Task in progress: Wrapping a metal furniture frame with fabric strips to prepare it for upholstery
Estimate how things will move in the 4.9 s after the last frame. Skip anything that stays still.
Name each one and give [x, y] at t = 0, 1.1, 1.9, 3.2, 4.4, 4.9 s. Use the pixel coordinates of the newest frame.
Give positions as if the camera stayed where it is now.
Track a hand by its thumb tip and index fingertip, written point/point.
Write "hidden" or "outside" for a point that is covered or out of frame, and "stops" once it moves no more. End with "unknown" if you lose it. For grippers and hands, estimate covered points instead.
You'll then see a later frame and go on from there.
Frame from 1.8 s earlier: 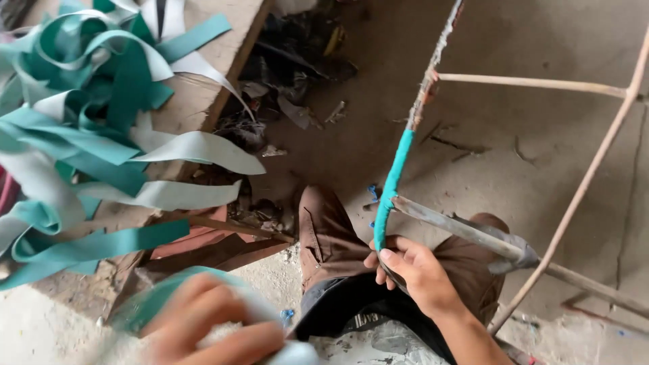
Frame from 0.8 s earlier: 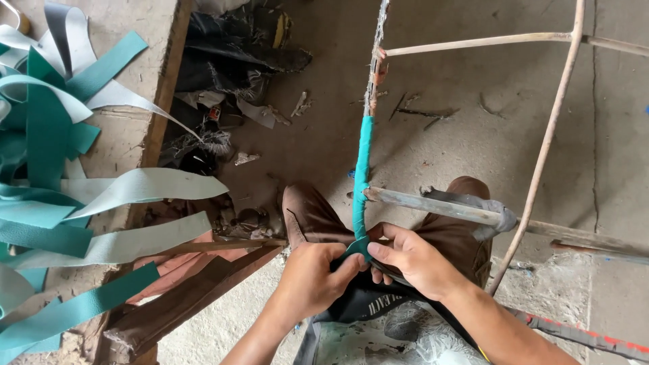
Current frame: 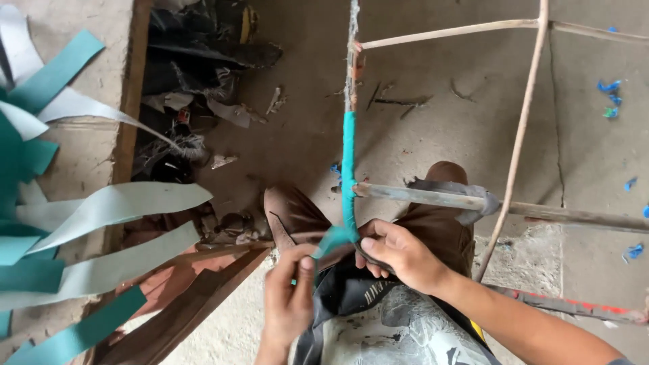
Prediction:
teal fabric strip: [335, 241] [346, 258] [350, 261] [397, 249] [360, 231] [341, 311]
left hand: [309, 261]/[318, 253] [340, 246]/[337, 257] [361, 222]/[353, 218] [400, 272]/[378, 311] [353, 230]/[360, 236] [358, 257]/[365, 252]
right hand: [364, 244]/[362, 251] [355, 243]/[351, 251] [354, 239]/[359, 262] [360, 264]/[374, 272] [383, 248]/[388, 245] outside/[349, 362]

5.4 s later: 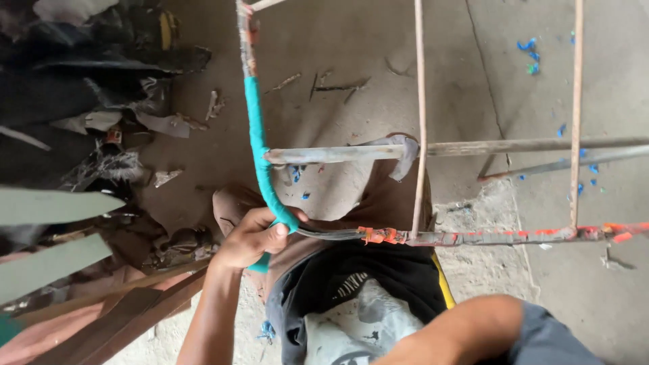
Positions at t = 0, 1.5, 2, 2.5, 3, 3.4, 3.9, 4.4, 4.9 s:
teal fabric strip: [268, 253] [310, 289] [320, 201] [321, 205] [322, 229] [352, 286] [321, 263] [325, 207] [322, 216]
left hand: [284, 230]/[306, 221] [308, 219]/[320, 242] [314, 195]/[315, 190] [316, 224]/[306, 221] [314, 258]/[312, 287] [323, 284]/[320, 327] [316, 232]/[303, 270] [328, 203]/[315, 208] [324, 233]/[299, 211]

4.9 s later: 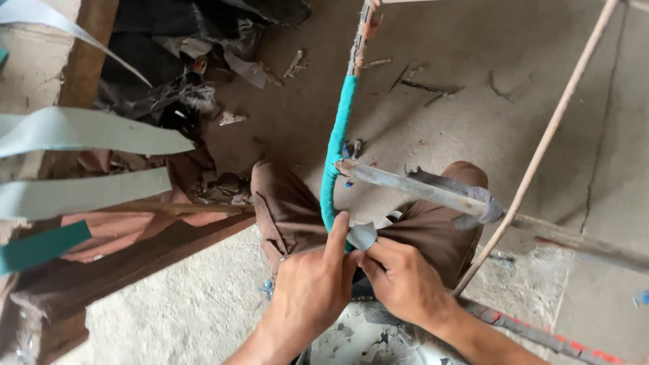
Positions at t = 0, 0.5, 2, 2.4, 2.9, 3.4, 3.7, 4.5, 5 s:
metal furniture frame: [485, 210] [478, 201] [487, 206] [488, 207] [486, 207] [479, 206] [480, 208] [474, 210] [471, 209]
teal fabric strip: [361, 236] [361, 288] [374, 241] [370, 236] [368, 238] [361, 237] [365, 244] stops
left hand: [357, 253]/[341, 222] [374, 303]/[357, 344] [380, 260]/[357, 229] [367, 246]/[369, 245] [361, 245]/[364, 248] [360, 247]/[362, 249] [360, 248]/[360, 253] [356, 248]/[356, 253] [354, 247]/[359, 248]
right hand: [358, 255]/[364, 262] [357, 247]/[372, 261] [379, 256]/[379, 278] [411, 266]/[406, 278] [405, 284]/[411, 270] [429, 286]/[424, 274] [424, 293]/[430, 281] [426, 292]/[430, 280] [386, 276]/[396, 266]

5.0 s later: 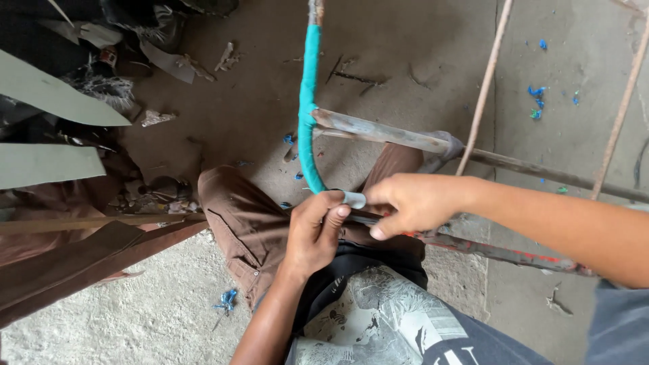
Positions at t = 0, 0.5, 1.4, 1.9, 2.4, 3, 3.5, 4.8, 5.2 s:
teal fabric strip: [352, 200] [353, 206] [372, 269] [339, 254] [343, 190] [349, 206] [376, 233] [342, 205] [378, 186]
left hand: [345, 202]/[349, 204] [349, 216]/[355, 220] [396, 283]/[384, 318] [339, 290]/[338, 318] [358, 186]/[338, 197] [338, 223]/[332, 214] [375, 247]/[364, 266] [353, 200]/[349, 216] [386, 179]/[368, 187]
right hand: [376, 231]/[380, 223] [361, 215]/[357, 229] [363, 217]/[371, 218] [359, 219]/[363, 217] [351, 215]/[363, 217] [367, 216]/[375, 230] [377, 227]/[354, 202] [366, 226]/[370, 213] [372, 208]/[383, 232]

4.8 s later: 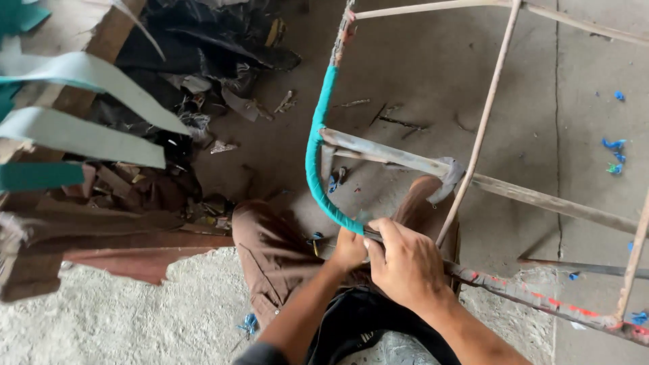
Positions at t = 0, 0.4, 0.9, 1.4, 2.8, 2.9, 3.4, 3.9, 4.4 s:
teal fabric strip: [355, 228] [378, 201] [370, 224] [377, 279] [371, 252] [371, 250] [374, 252] [384, 260] [378, 233]
left hand: [366, 225]/[361, 239] [382, 193]/[371, 204] [373, 246]/[353, 216] [366, 231]/[354, 266] [368, 273]/[374, 304] [367, 273]/[373, 303] [378, 279]/[385, 311] [391, 287]/[400, 317] [384, 221]/[385, 240]
right hand: [367, 242]/[372, 230] [370, 222]/[382, 249] [392, 239]/[401, 249] [388, 246]/[388, 229] [393, 257]/[396, 252] [403, 246]/[395, 235] [394, 246]/[414, 252] [399, 250]/[415, 258] [390, 239]/[401, 253]

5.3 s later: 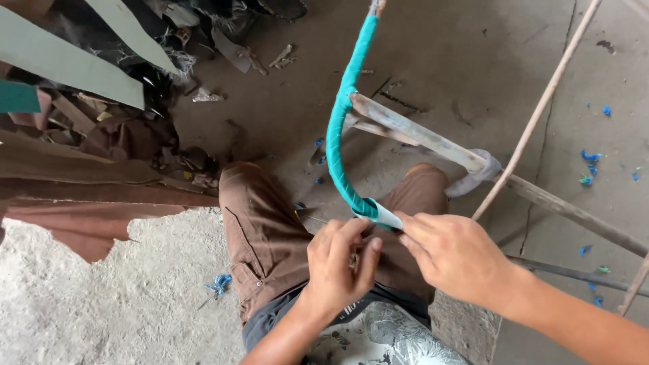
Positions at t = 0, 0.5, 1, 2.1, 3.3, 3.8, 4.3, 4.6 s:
metal furniture frame: [487, 166] [481, 168] [477, 167] [468, 165] [476, 172] [469, 165] stops
teal fabric strip: [380, 214] [384, 234] [370, 231] [366, 233] [380, 251] [386, 214] [396, 209] [391, 211]
left hand: [373, 237]/[368, 223] [386, 227]/[373, 252] [367, 241]/[363, 235] [361, 246]/[365, 273] [381, 274]/[379, 308] [400, 214]/[384, 213] [388, 206]/[391, 189] [381, 230]/[371, 207]
right hand: [403, 239]/[391, 219] [397, 238]/[391, 214] [398, 248]/[406, 216] [415, 248]/[390, 234] [403, 247]/[400, 233] [399, 242]/[398, 228] [400, 241]/[395, 224] [403, 242]/[401, 221]

